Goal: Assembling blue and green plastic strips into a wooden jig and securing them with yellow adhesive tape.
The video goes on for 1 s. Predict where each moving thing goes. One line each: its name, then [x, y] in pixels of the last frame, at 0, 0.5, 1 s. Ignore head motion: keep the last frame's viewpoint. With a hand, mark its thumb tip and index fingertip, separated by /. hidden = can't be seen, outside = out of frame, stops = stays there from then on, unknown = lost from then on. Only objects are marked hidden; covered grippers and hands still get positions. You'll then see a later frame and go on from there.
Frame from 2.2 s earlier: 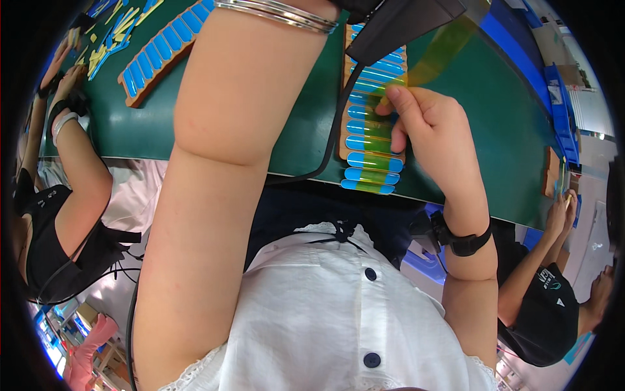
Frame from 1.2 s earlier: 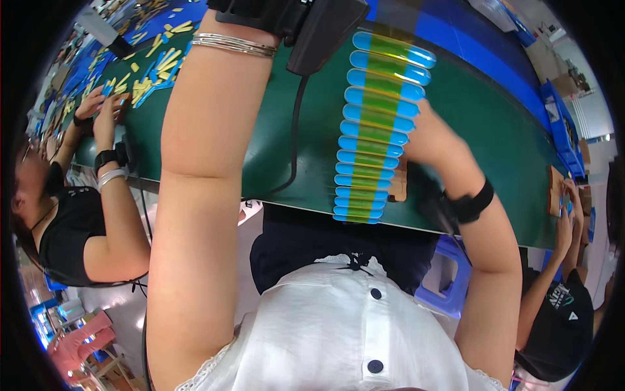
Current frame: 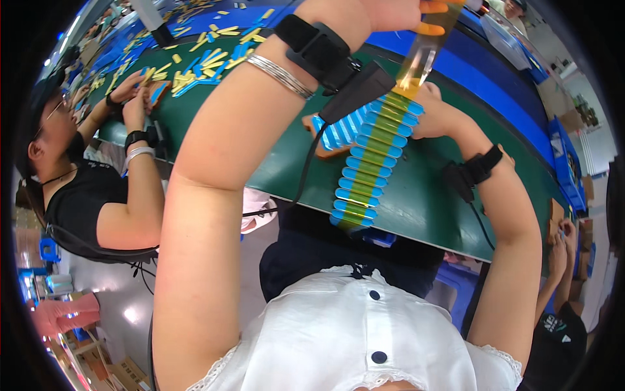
yellow tape with attached blue strips: [381, 142] [401, 176] [426, 262]
grooved wooden jig: [350, 129] [411, 151] [411, 151]
left hand: outside outside/[485, 63] [450, 21]/[493, 86]
right hand: [408, 125]/[381, 103] [420, 168]/[420, 157] [398, 318]/[406, 311]

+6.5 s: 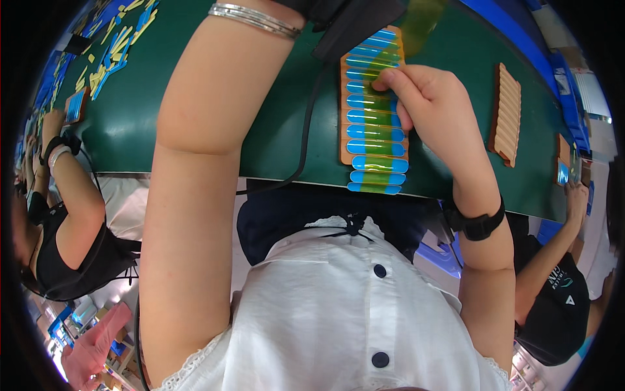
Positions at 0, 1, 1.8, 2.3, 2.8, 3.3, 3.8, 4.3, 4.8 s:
yellow tape with attached blue strips: [377, 117] [330, 57] [483, 197] [558, 160] [504, 113] [510, 103] [492, 45] [477, 51] [457, 52]
grooved wooden jig: [373, 98] [362, 109] [162, 21] stops
grooved wooden jig: hidden hidden [546, 133] [546, 133] [546, 133] [529, 134] [431, 88] [414, 88] [404, 89]
right hand: [386, 74]/[380, 92] [365, 105]/[372, 79] [421, 275]/[413, 261] [448, 268]/[457, 231] [522, 137]/[563, 133] [514, 157]/[547, 147] [409, 138]/[473, 83] [404, 133]/[458, 68] [366, 31]/[411, 26]

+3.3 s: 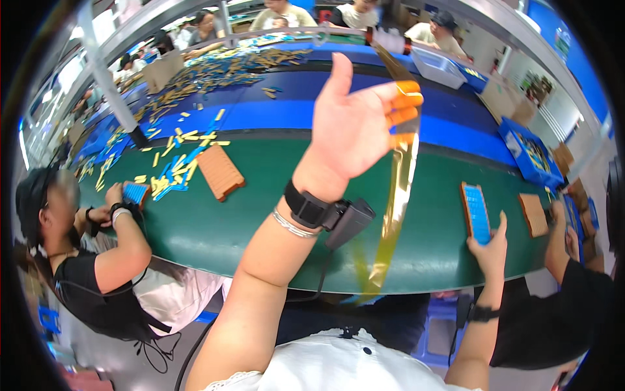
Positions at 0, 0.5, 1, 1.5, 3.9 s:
yellow tape with attached blue strips: [396, 210] [376, 186] [364, 196] [356, 201] hidden
grooved wooden jig: [476, 213] [375, 218] [361, 223] [367, 224] [349, 244]
left hand: [328, 54]/[417, 87] [291, 57]/[389, 74] [279, 57]/[378, 73] [271, 47]/[368, 67] unknown
right hand: [473, 239]/[501, 212] [374, 256]/[408, 203] [365, 252]/[392, 198] [338, 189]/[371, 174] [371, 287]/[375, 261]

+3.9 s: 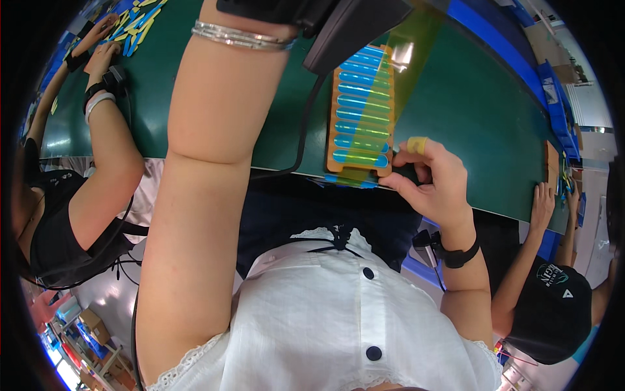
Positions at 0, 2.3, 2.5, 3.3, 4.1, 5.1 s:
yellow tape with attached blue strips: hidden [360, 119] [362, 120] [362, 60] [369, 71] [445, 63]
grooved wooden jig: [362, 112] [361, 105] [361, 105] [368, 109] [497, 105] [497, 105]
right hand: [383, 181]/[395, 146] [376, 102]/[371, 123] [375, 81]/[370, 104] [353, 90]/[346, 52] [348, 116]/[352, 82] [433, 195]/[459, 119]

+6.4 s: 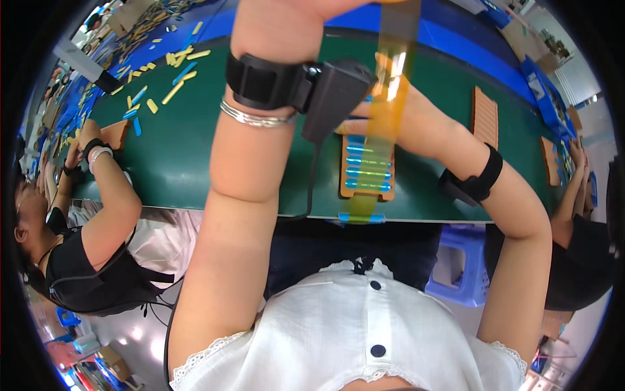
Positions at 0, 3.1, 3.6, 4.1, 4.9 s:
yellow tape with attached blue strips: [383, 132] [366, 173] [366, 172] [377, 132] [371, 102]
grooved wooden jig: [368, 152] [235, 87] stops
right hand: [371, 128]/[346, 126] [372, 161]/[373, 174] [370, 113]/[372, 129] [402, 146]/[404, 140] [368, 115]/[354, 98]

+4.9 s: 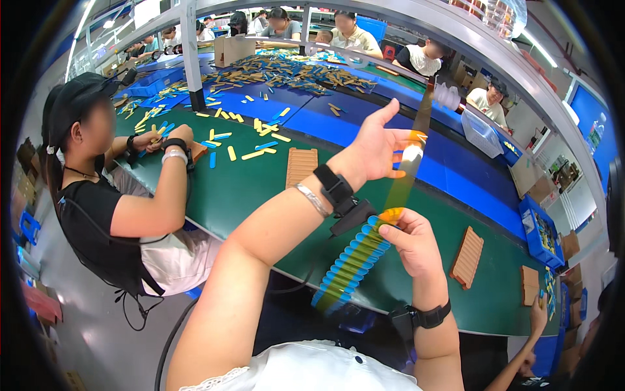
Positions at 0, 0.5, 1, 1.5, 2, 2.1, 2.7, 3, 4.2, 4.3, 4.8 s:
yellow tape with attached blue strips: [387, 220] [432, 307] [455, 242] [416, 239] [409, 225] [411, 226] [406, 237] [402, 243] [400, 225] [415, 227] [410, 229]
left hand: [393, 102]/[426, 141] [421, 222]/[438, 274] [437, 80]/[486, 125] [446, 113]/[470, 146] [441, 109]/[459, 136] [442, 106]/[459, 132] [448, 112]/[462, 138] [445, 138]/[457, 140] [438, 118]/[455, 135] [446, 120]/[463, 138] [443, 130]/[453, 123]
right hand: [383, 227]/[377, 214] [398, 384]/[398, 378] [411, 322]/[422, 285] [434, 294]/[428, 278] [441, 296]/[428, 283] [436, 297]/[426, 284] [416, 298]/[419, 291] [412, 296]/[418, 290] [490, 383]/[488, 370] [448, 385]/[448, 370] [469, 346]/[461, 335]

